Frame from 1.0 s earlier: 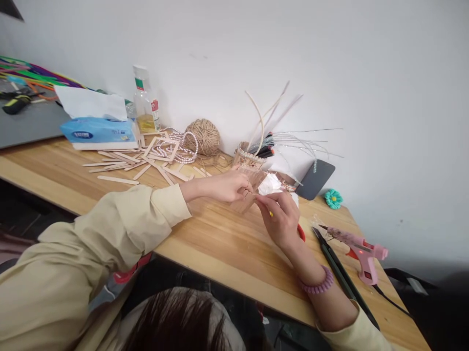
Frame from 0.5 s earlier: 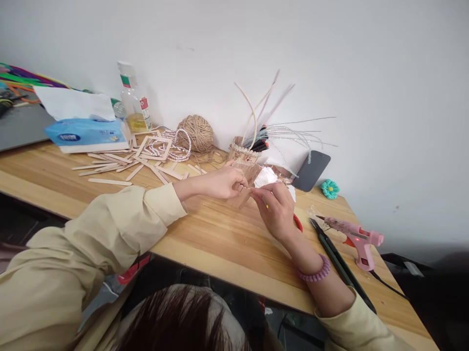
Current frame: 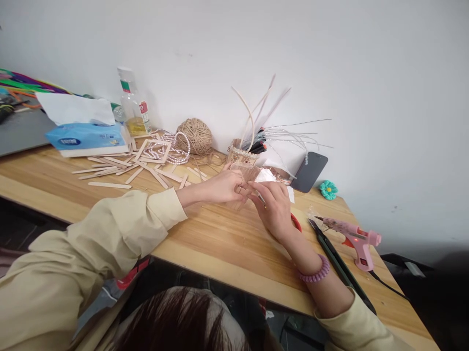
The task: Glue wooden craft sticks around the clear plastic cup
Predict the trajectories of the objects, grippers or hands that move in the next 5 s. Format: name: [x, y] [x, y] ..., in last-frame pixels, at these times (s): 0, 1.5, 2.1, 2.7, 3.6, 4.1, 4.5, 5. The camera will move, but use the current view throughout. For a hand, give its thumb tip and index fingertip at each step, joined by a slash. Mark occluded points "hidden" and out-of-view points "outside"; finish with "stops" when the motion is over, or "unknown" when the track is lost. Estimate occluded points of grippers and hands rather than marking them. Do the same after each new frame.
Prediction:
clear plastic cup covered with craft sticks: [240, 189] [247, 177] [245, 177] [241, 183] [238, 191] [238, 191] [255, 202] [242, 189]
left hand: [248, 198]/[242, 200] [260, 187]/[259, 178] [254, 183]/[253, 179] [235, 196]/[236, 189] [242, 208]/[230, 204] [240, 209]/[231, 204] [197, 160]/[201, 156] [167, 172]/[169, 177]
right hand: [252, 193]/[248, 185] [265, 177]/[265, 165] [263, 181]/[265, 164] [265, 187]/[279, 165] [236, 207]/[241, 209] [237, 206]/[240, 206] [258, 207]/[264, 213] [249, 195]/[251, 188]

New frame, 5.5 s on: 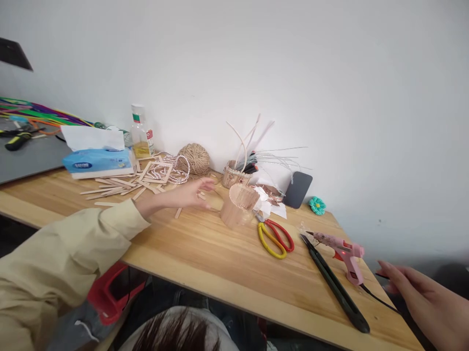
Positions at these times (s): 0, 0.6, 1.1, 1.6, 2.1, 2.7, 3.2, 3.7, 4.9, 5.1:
clear plastic cup covered with craft sticks: [238, 206] [241, 205] [255, 195] [255, 197] [254, 199] [255, 192] [250, 202] [237, 210] [231, 219] [230, 219]
left hand: [210, 209]/[215, 182] [240, 228]/[235, 187] [248, 224]/[240, 177] [241, 220]/[245, 202] [237, 217]/[244, 214] [248, 221]/[235, 166] [253, 239]/[246, 183] [225, 184]/[223, 171] [207, 194]/[208, 193] [205, 186]/[203, 191]
right hand: [379, 264]/[378, 275] [240, 210]/[243, 212] [264, 202]/[258, 191] [256, 219]/[252, 200] [254, 215]/[253, 204] [257, 212]/[255, 197] [274, 191]/[257, 185] [241, 218]/[244, 214] [229, 234]/[245, 194] [228, 235]/[246, 193]

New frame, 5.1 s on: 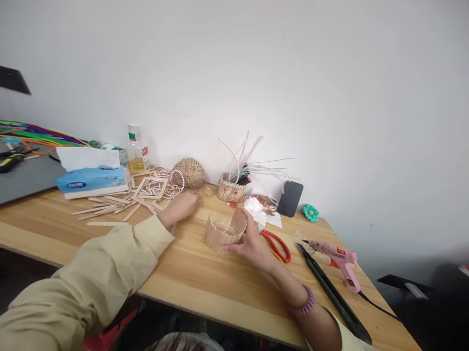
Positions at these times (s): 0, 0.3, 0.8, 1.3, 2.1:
clear plastic cup covered with craft sticks: [225, 232] [226, 228] [237, 211] [234, 211] [228, 213]
left hand: [200, 199]/[198, 204] [203, 194]/[209, 189] [223, 232]/[229, 192] [232, 219]/[231, 197] [229, 213]/[227, 198]
right hand: [223, 248]/[240, 205] [224, 244]/[246, 204] [229, 227]/[246, 201] [232, 225]/[244, 203] [235, 224]/[242, 203]

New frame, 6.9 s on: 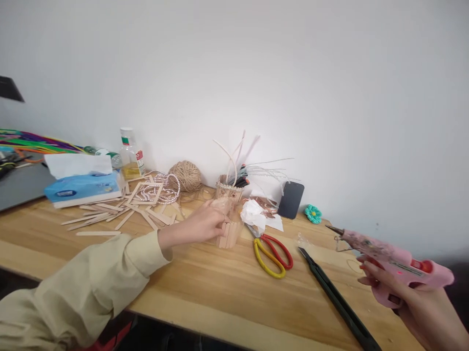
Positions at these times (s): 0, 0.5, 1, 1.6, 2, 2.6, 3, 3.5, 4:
clear plastic cup covered with craft sticks: [226, 223] [243, 257] [245, 266] [243, 265] [243, 265] [241, 258] [239, 254] stops
pink hot glue gun: [396, 265] [333, 271] [326, 276] [325, 278] [323, 278] [320, 285] [320, 291] [320, 294] [320, 299]
left hand: [227, 232]/[229, 231] [246, 256]/[246, 252] [251, 269]/[246, 262] [247, 267]/[243, 259] [247, 266]/[244, 260] [244, 258]/[248, 251] [240, 251]/[244, 248] [238, 252]/[243, 248] [240, 253]/[246, 246]
right hand: [361, 260]/[360, 262] [307, 267]/[327, 283] [303, 271]/[322, 285] [301, 272]/[324, 287] [301, 274]/[321, 285] [302, 286]/[315, 289] [304, 292]/[290, 269] [301, 289]/[305, 303] [308, 301]/[298, 307]

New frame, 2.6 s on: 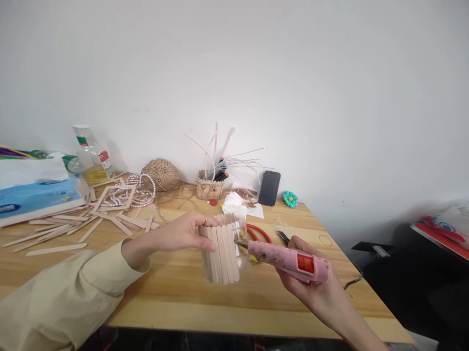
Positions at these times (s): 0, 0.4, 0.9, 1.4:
pink hot glue gun: [292, 262] [291, 267] [291, 270] [291, 275]
right hand: [277, 266]/[287, 266] [277, 272]/[265, 252] [274, 269]/[278, 281] [282, 278]/[273, 285]

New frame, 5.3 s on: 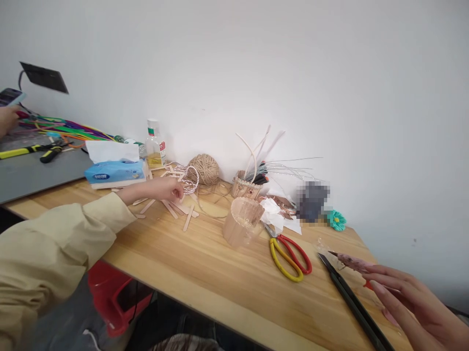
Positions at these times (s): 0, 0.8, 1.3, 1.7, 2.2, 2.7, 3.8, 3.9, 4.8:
wooden craft stick: [178, 205] [229, 232] [262, 246] [248, 240] [244, 241] [242, 239] [243, 239] [243, 240] hidden
left hand: [176, 198]/[179, 200] [230, 220]/[230, 226] [254, 213]/[255, 216] [231, 225]/[243, 225] [234, 230]/[244, 233] [238, 231]/[245, 231] [247, 238]/[236, 235] stops
right hand: [372, 286]/[361, 282] [278, 249]/[275, 232] [267, 242]/[261, 224] [254, 242]/[250, 243] [250, 240]/[249, 243] [250, 232]/[248, 233] [245, 232]/[248, 232] [246, 231]/[249, 232] [242, 236]/[249, 237]

